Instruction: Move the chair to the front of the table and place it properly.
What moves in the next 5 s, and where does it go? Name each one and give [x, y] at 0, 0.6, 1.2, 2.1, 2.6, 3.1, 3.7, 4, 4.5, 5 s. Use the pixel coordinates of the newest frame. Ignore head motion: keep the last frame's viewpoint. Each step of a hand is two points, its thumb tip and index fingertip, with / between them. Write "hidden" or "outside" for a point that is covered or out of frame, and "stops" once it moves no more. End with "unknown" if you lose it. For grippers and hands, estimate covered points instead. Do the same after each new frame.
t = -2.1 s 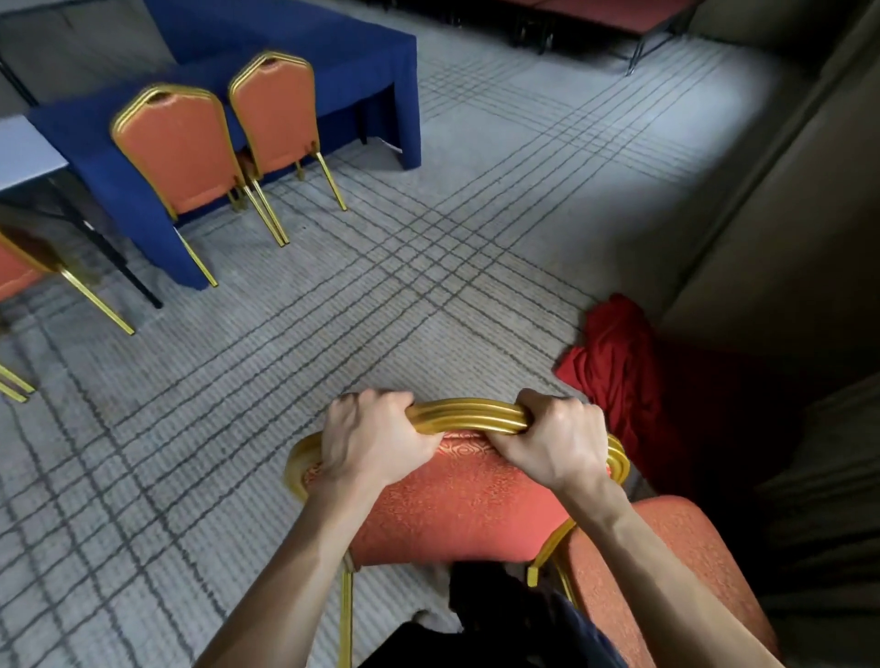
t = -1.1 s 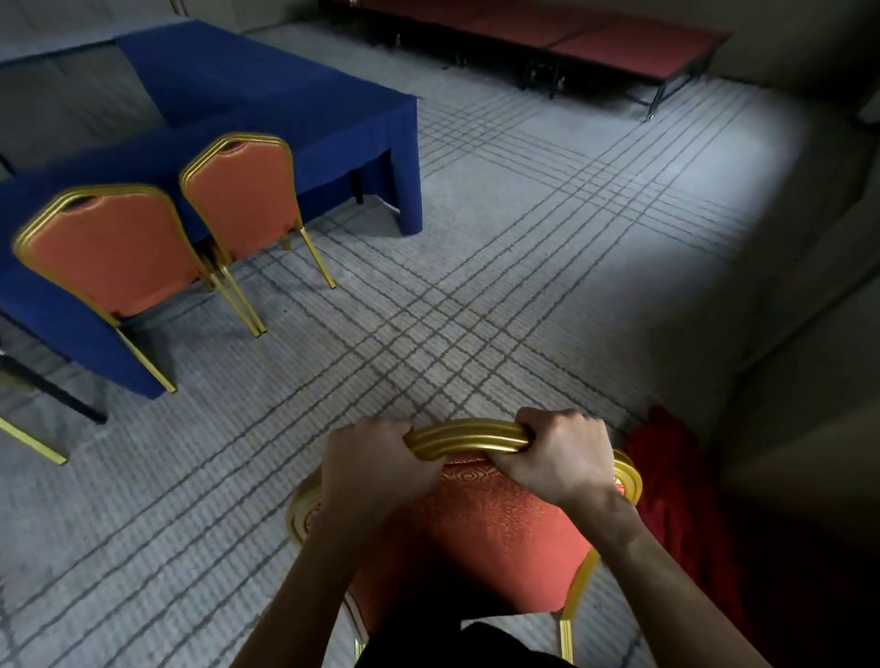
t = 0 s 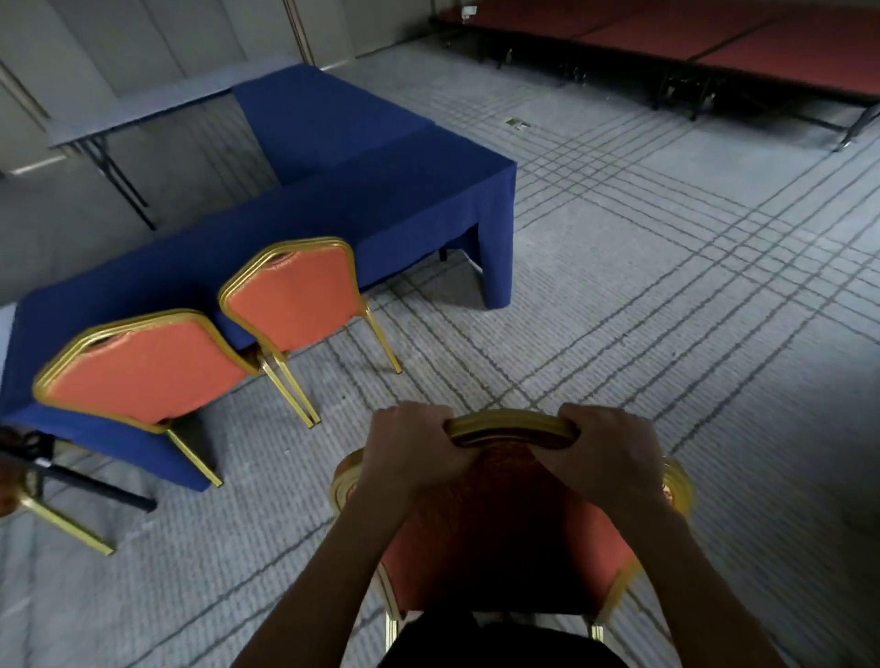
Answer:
orange banquet chair with gold frame: [506, 523] [474, 278] [470, 180] [428, 144] [424, 175] [440, 202] [441, 199] [439, 204] [417, 202] [420, 203]
left hand: [488, 440]/[439, 442] [455, 238]/[429, 258] [447, 163]/[428, 168] [407, 142]/[397, 142] [409, 176]/[404, 183] [439, 212]/[426, 215] [417, 210]/[419, 218] [419, 207]/[422, 214] [396, 203]/[400, 210] [394, 196]/[401, 207]
right hand: [527, 441]/[572, 446] [482, 233]/[514, 237] [470, 155]/[491, 155] [427, 133]/[439, 128] [431, 172]/[438, 164] [453, 200]/[455, 196] [461, 190]/[462, 202] [448, 192]/[444, 199] [425, 186]/[424, 188] [432, 172]/[429, 191]

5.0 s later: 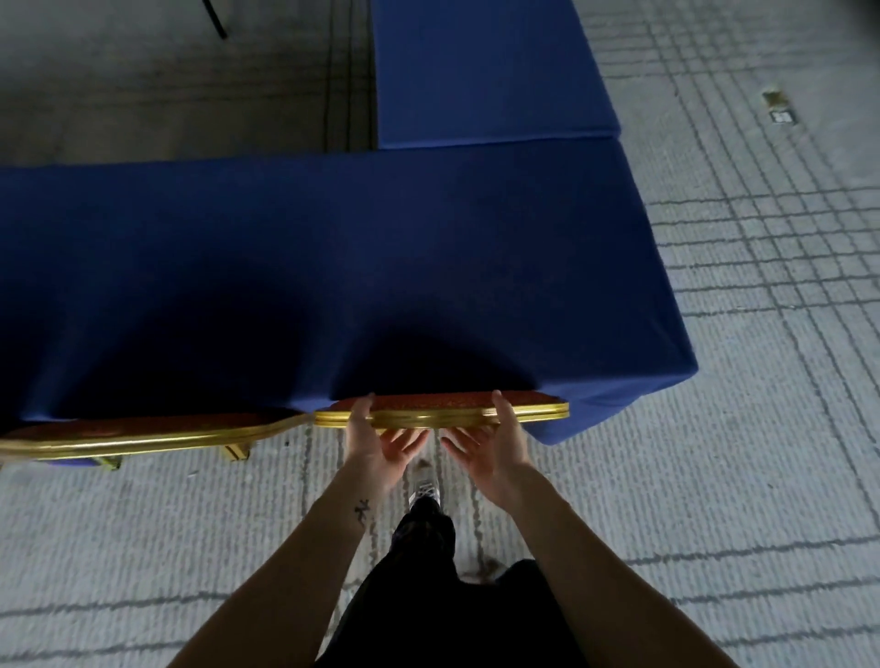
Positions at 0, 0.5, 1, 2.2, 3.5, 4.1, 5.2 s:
orange banquet chair with gold frame: [440, 410] [448, 379] stops
left hand: [383, 395]/[396, 403] [348, 588]/[370, 553] outside unknown
right hand: [486, 393]/[466, 405] [451, 527]/[423, 532] outside unknown

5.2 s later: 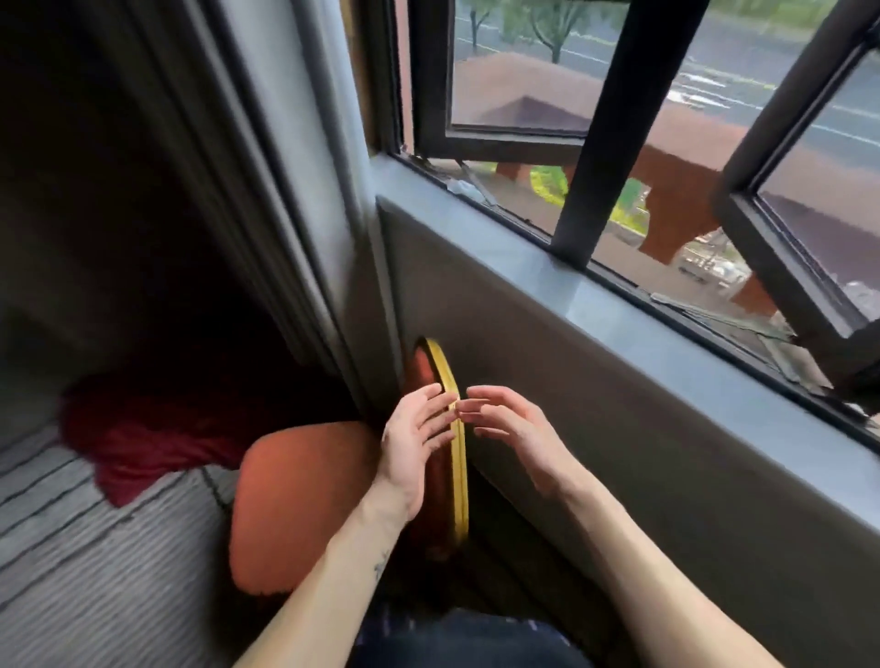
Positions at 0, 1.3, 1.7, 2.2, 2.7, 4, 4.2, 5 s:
orange banquet chair with gold frame: [378, 475] [400, 472] [395, 469] [327, 496] [294, 527] [212, 479] [180, 490] outside
left hand: [419, 396]/[443, 387] [478, 423]/[443, 413] [455, 440]/[431, 425] [329, 484]/[303, 492] [166, 534]/[137, 559] outside outside outside
right hand: [484, 410]/[468, 394] [475, 406]/[435, 417] [458, 414]/[445, 418] [339, 441]/[315, 439] [216, 475]/[218, 452] [32, 375]/[73, 362] outside/[12, 372] outside

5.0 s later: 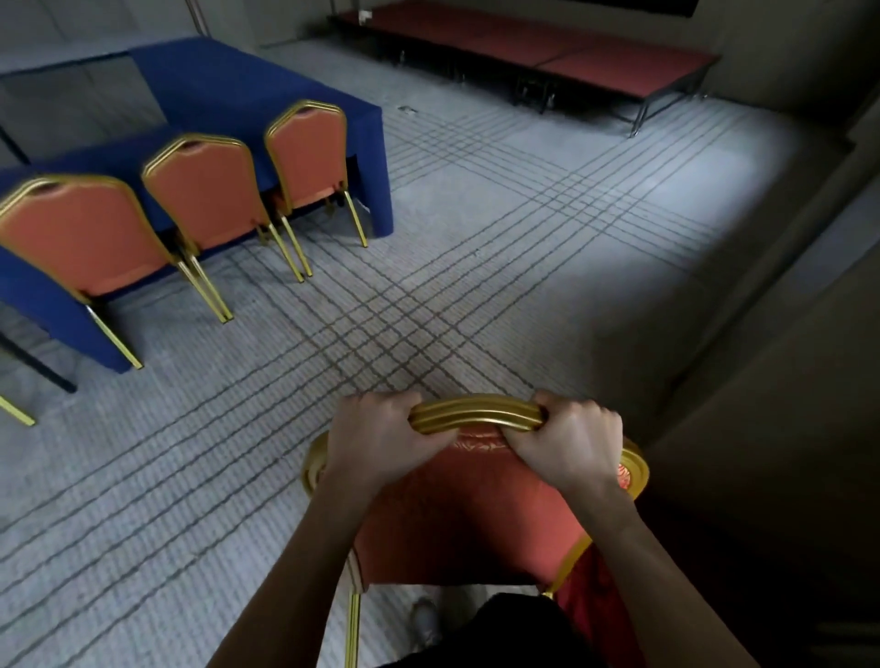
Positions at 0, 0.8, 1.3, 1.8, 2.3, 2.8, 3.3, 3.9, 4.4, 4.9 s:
orange banquet chair with gold frame: [470, 503] [486, 229] [452, 154] [454, 107] [461, 68] [446, 43] [441, 22] [422, 11] [391, 3] [373, 0]
left hand: [454, 432]/[410, 431] [474, 185]/[445, 191] [446, 126]/[426, 134] [452, 87]/[435, 93] [457, 52]/[443, 54] [441, 29]/[430, 33] [436, 11]/[426, 13] [413, 5]/[405, 5] outside/[377, 0] outside
right hand: [508, 420]/[540, 431] [500, 183]/[522, 196] [466, 126]/[481, 135] [470, 91]/[482, 97] [473, 61]/[483, 59] [456, 37]/[464, 32] [448, 11]/[456, 15] [423, 5]/[430, 4] outside outside

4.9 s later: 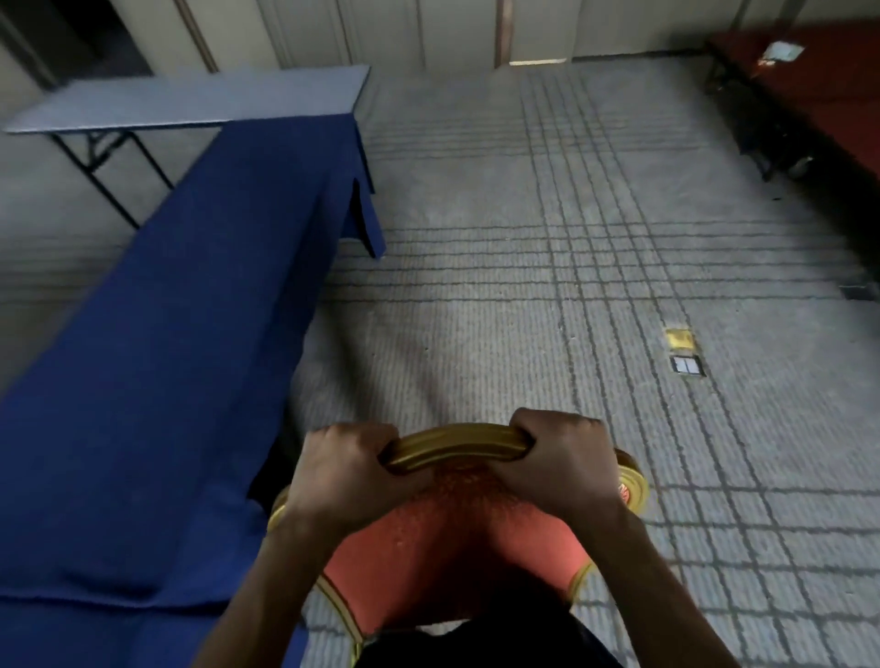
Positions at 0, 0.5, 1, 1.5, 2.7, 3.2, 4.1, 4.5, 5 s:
orange banquet chair with gold frame: [461, 540] [376, 383] [258, 317] [202, 309] [180, 331] [239, 346] [381, 371] [408, 384] [411, 385]
left hand: [428, 464]/[382, 469] [329, 364]/[295, 389] [220, 308]/[192, 337] [153, 312]/[141, 336] [133, 348]/[115, 365] [196, 347]/[184, 374] [392, 372]/[367, 400] [423, 399]/[404, 417] [424, 403]/[411, 419]
right hand: [488, 449]/[529, 452] [370, 323]/[399, 311] [251, 279]/[271, 263] [178, 278]/[199, 261] [131, 307]/[165, 297] [191, 314]/[221, 305] [391, 366]/[375, 352] [424, 376]/[406, 363] [427, 377]/[414, 358]

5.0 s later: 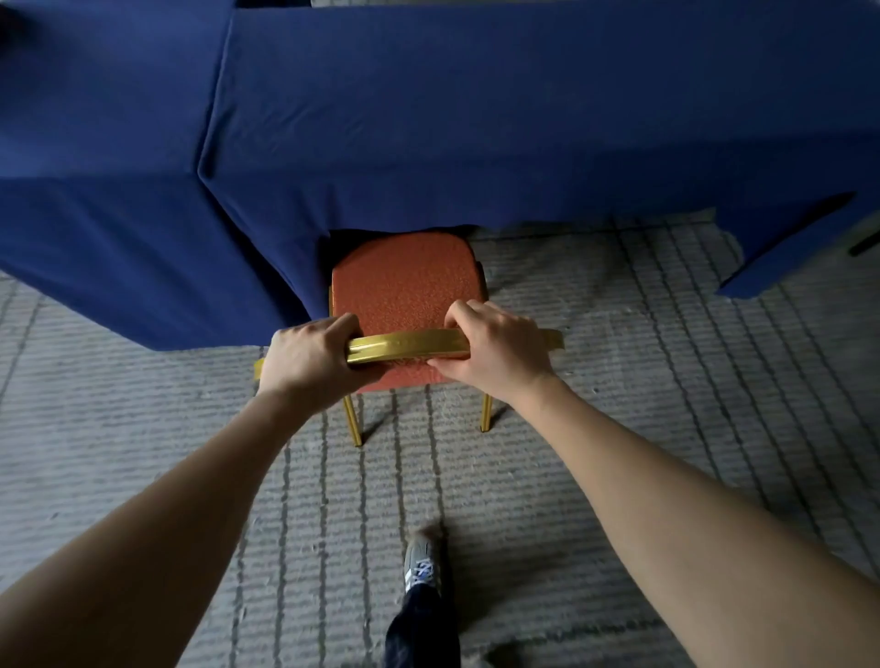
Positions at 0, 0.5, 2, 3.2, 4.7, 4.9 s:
orange banquet chair with gold frame: [408, 333] [405, 352] [398, 169] [396, 143] hidden hidden
left hand: [388, 360]/[355, 344] [327, 350]/[342, 389] [356, 130]/[371, 142] [351, 112]/[366, 141] outside outside
right hand: [433, 356]/[456, 328] [467, 338]/[485, 365] [435, 117]/[435, 145] [434, 113]/[420, 146] outside outside

